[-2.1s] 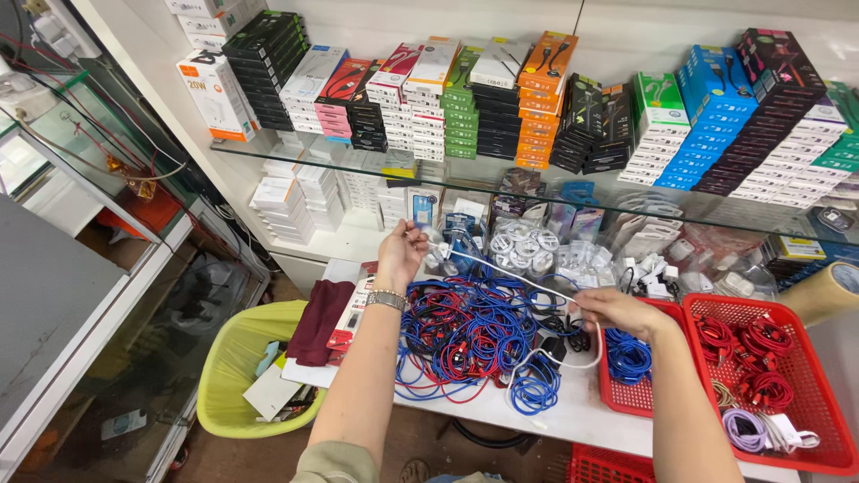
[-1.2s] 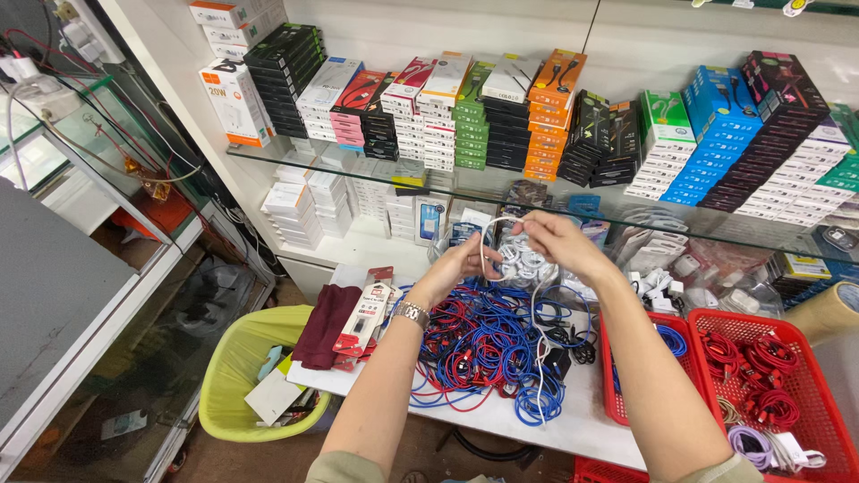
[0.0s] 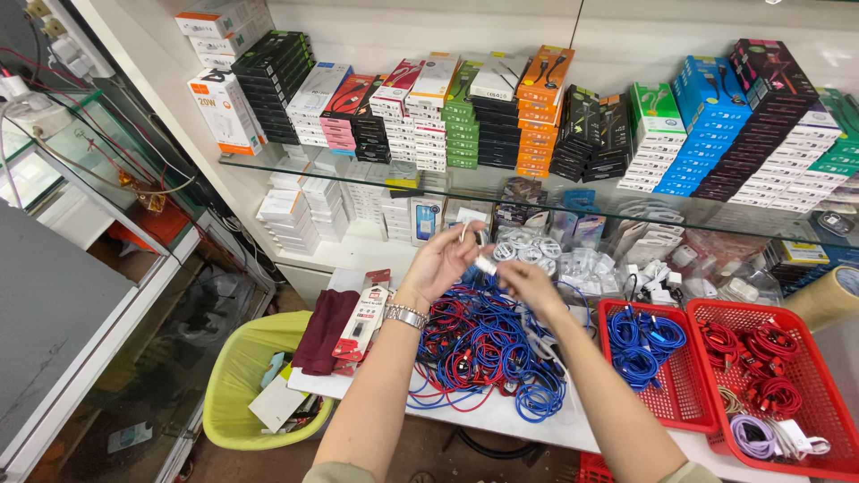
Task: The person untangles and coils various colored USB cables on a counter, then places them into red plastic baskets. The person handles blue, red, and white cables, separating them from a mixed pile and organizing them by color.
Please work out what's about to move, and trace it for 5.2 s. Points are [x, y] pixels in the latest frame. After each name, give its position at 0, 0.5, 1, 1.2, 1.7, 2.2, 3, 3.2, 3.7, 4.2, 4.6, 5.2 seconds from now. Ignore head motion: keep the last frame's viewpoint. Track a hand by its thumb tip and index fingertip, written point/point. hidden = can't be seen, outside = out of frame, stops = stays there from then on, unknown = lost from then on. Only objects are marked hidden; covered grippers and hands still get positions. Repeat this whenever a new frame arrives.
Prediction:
white USB cable: [481, 258] [502, 255] [471, 269] [486, 277] [476, 256] [480, 261] [495, 265] [494, 270] [499, 267] [500, 266] [489, 262] [514, 269]
left hand: [461, 225]/[482, 231] [478, 250]/[486, 273] [474, 259]/[467, 261] [482, 266]/[480, 291] [488, 251]/[480, 249] [474, 235]/[483, 240] [491, 271]/[499, 268] [491, 268]/[497, 269] [494, 261]/[498, 270] [486, 262]/[490, 274] [478, 252]/[478, 247] [510, 271]/[508, 263]
right hand: [497, 267]/[490, 270] [525, 247]/[517, 250] [512, 282]/[506, 283] [544, 261]/[540, 258] [501, 284]/[495, 280] [478, 303]/[471, 309] [508, 255]/[504, 248] [516, 270]/[514, 261] [511, 267]/[513, 259] [530, 260]/[522, 253] [518, 273]/[514, 275] [520, 274]/[531, 268]

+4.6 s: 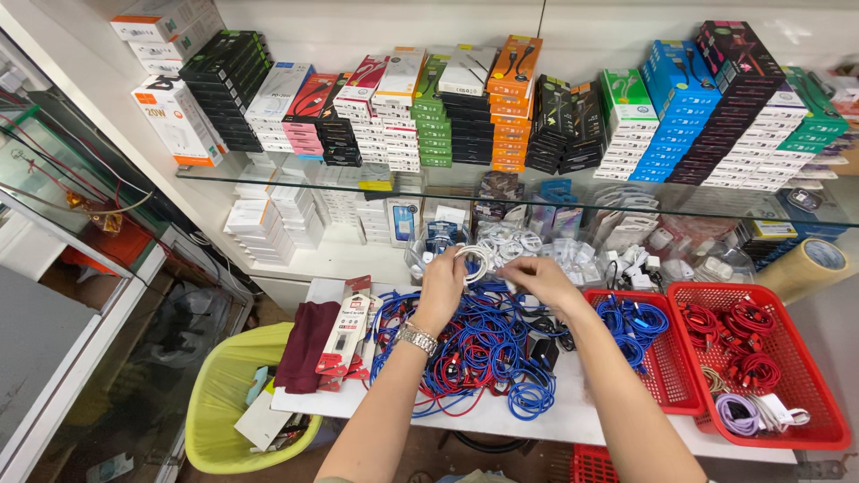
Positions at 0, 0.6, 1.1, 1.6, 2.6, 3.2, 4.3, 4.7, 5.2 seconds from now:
white USB cable: [474, 264] [499, 269] [508, 275] [561, 281] [727, 364] [716, 378] stops
blue USB cable: hidden hidden hidden hidden hidden hidden [471, 298] [466, 291] [489, 298]
left hand: [462, 255]/[461, 250] [496, 272]/[493, 264] [499, 263]/[499, 264] [554, 273]/[554, 267] [712, 359]/[720, 356] [726, 337]/[729, 338] [439, 283]/[448, 283] [430, 284]/[439, 284] [474, 297]/[475, 295]
right hand: [503, 273]/[500, 275] [506, 273]/[517, 265] [514, 300]/[505, 281] [566, 295]/[563, 295] [743, 367]/[744, 357] [750, 349]/[747, 345] [492, 311]/[493, 292] [499, 307]/[492, 303] [511, 346]/[501, 341]

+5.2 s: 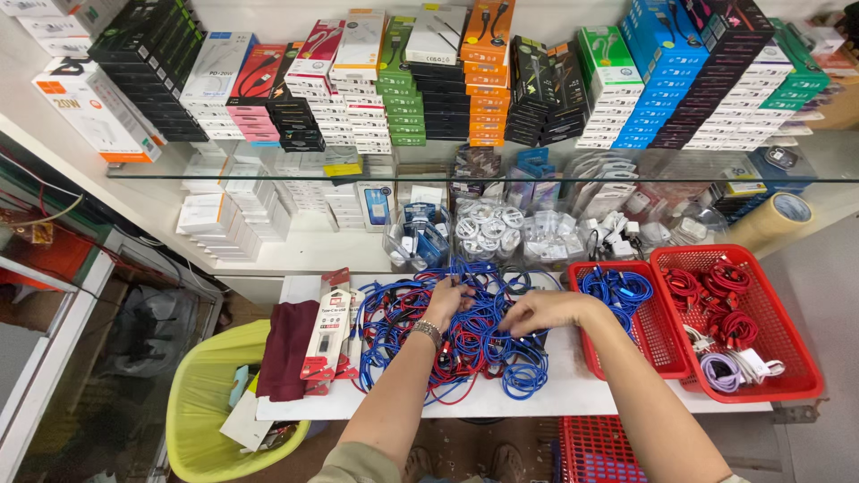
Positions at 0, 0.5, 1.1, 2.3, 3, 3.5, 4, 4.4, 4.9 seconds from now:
blue USB cable: [483, 284] [497, 247] [514, 250] [467, 262] [461, 262] [439, 208] [481, 274] [459, 226] [462, 258]
left hand: [467, 284]/[467, 281] [460, 265]/[467, 268] [494, 260]/[495, 264] [463, 250]/[480, 261] [455, 250]/[454, 275] [346, 244]/[364, 253] [478, 253]/[489, 280] [427, 244]/[439, 260] [452, 258]/[457, 276]
right hand: [513, 338]/[501, 331] [515, 239]/[516, 235] [513, 251]/[509, 234] [471, 263]/[462, 251] [468, 255]/[469, 273] [531, 224]/[519, 237] [499, 264]/[494, 227] [511, 225]/[509, 230] [496, 252]/[488, 259]

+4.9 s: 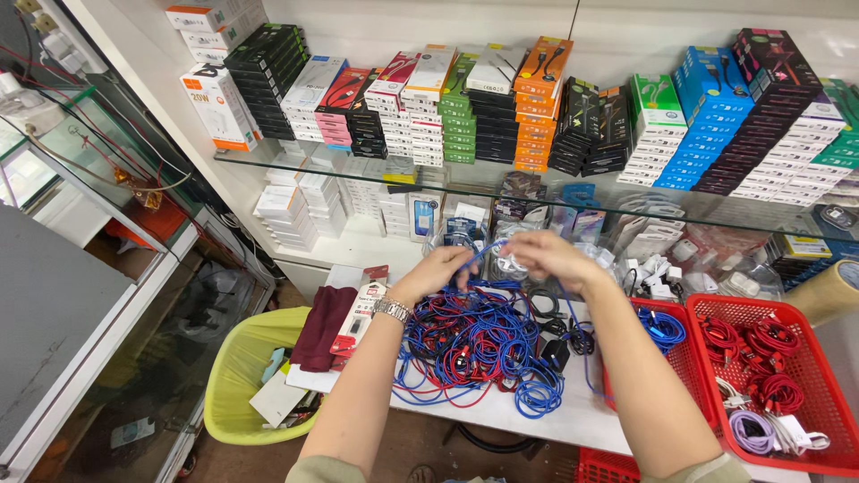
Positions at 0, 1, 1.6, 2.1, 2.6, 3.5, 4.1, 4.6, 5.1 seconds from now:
blue USB cable: [481, 255] [488, 258] [502, 235] [598, 297] [614, 261] [532, 267] [486, 278] [462, 259] [493, 272]
left hand: [470, 252]/[473, 269] [471, 231]/[481, 237] [511, 231]/[510, 227] [609, 285]/[606, 301] [600, 230]/[605, 240] [531, 251]/[539, 266] [485, 270]/[485, 291] [471, 255]/[470, 268] [499, 270]/[501, 274]
right hand: [509, 249]/[502, 256] [501, 270]/[491, 265] [543, 290]/[530, 295] [638, 297]/[618, 304] [735, 313]/[719, 309] [569, 266]/[560, 266] [527, 261]/[521, 260] [471, 284]/[478, 268] [499, 276]/[498, 272]

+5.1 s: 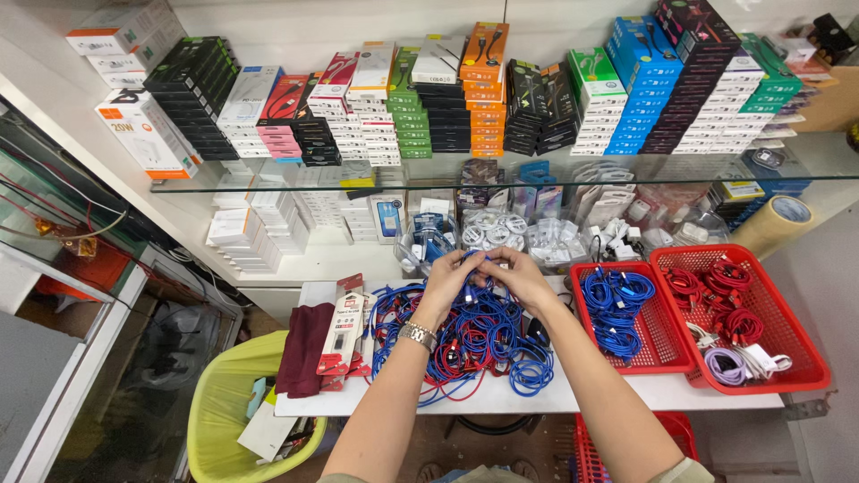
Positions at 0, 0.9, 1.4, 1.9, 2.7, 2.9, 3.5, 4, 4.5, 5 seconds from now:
blue USB cable: [475, 260] [503, 266] [570, 285] [608, 286] [617, 290] [615, 288] [618, 289] [630, 284] [637, 294] [659, 294]
left hand: [481, 258]/[484, 261] [498, 277]/[491, 262] [566, 279]/[560, 284] [596, 282]/[590, 292] [598, 290]/[599, 299] [600, 288]/[594, 294] [601, 290]/[592, 293] [615, 288]/[607, 291] [630, 300]/[621, 295] [633, 305]/[643, 295]
right hand: [482, 263]/[480, 259] [507, 279]/[514, 271] [566, 290]/[557, 276] [618, 329]/[634, 344] [620, 338]/[629, 329] [631, 326]/[634, 331] [624, 316]/[625, 315] [640, 329]/[636, 329] [643, 308]/[643, 296] [653, 318]/[663, 310]

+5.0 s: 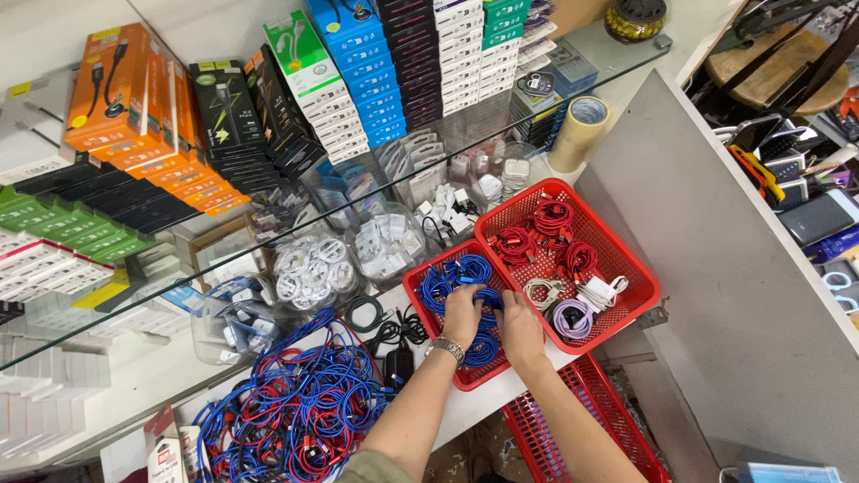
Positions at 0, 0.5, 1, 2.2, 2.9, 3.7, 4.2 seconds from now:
blue USB cable: [487, 301] [472, 309] [425, 382] stops
blue USB cable: hidden hidden [312, 354] [230, 364] [225, 406] [279, 353] [201, 359]
left hand: [478, 302]/[483, 287] [469, 302]/[464, 289] [306, 353]/[306, 350] [226, 371]/[233, 369] [181, 392]/[228, 376] [246, 340]/[257, 334] [150, 349]/[177, 334]
right hand: [498, 313]/[504, 300] [490, 299]/[487, 296] [331, 362]/[327, 357] [234, 373]/[232, 356] [266, 374]/[270, 373] [252, 341]/[254, 331] [256, 379]/[252, 373]

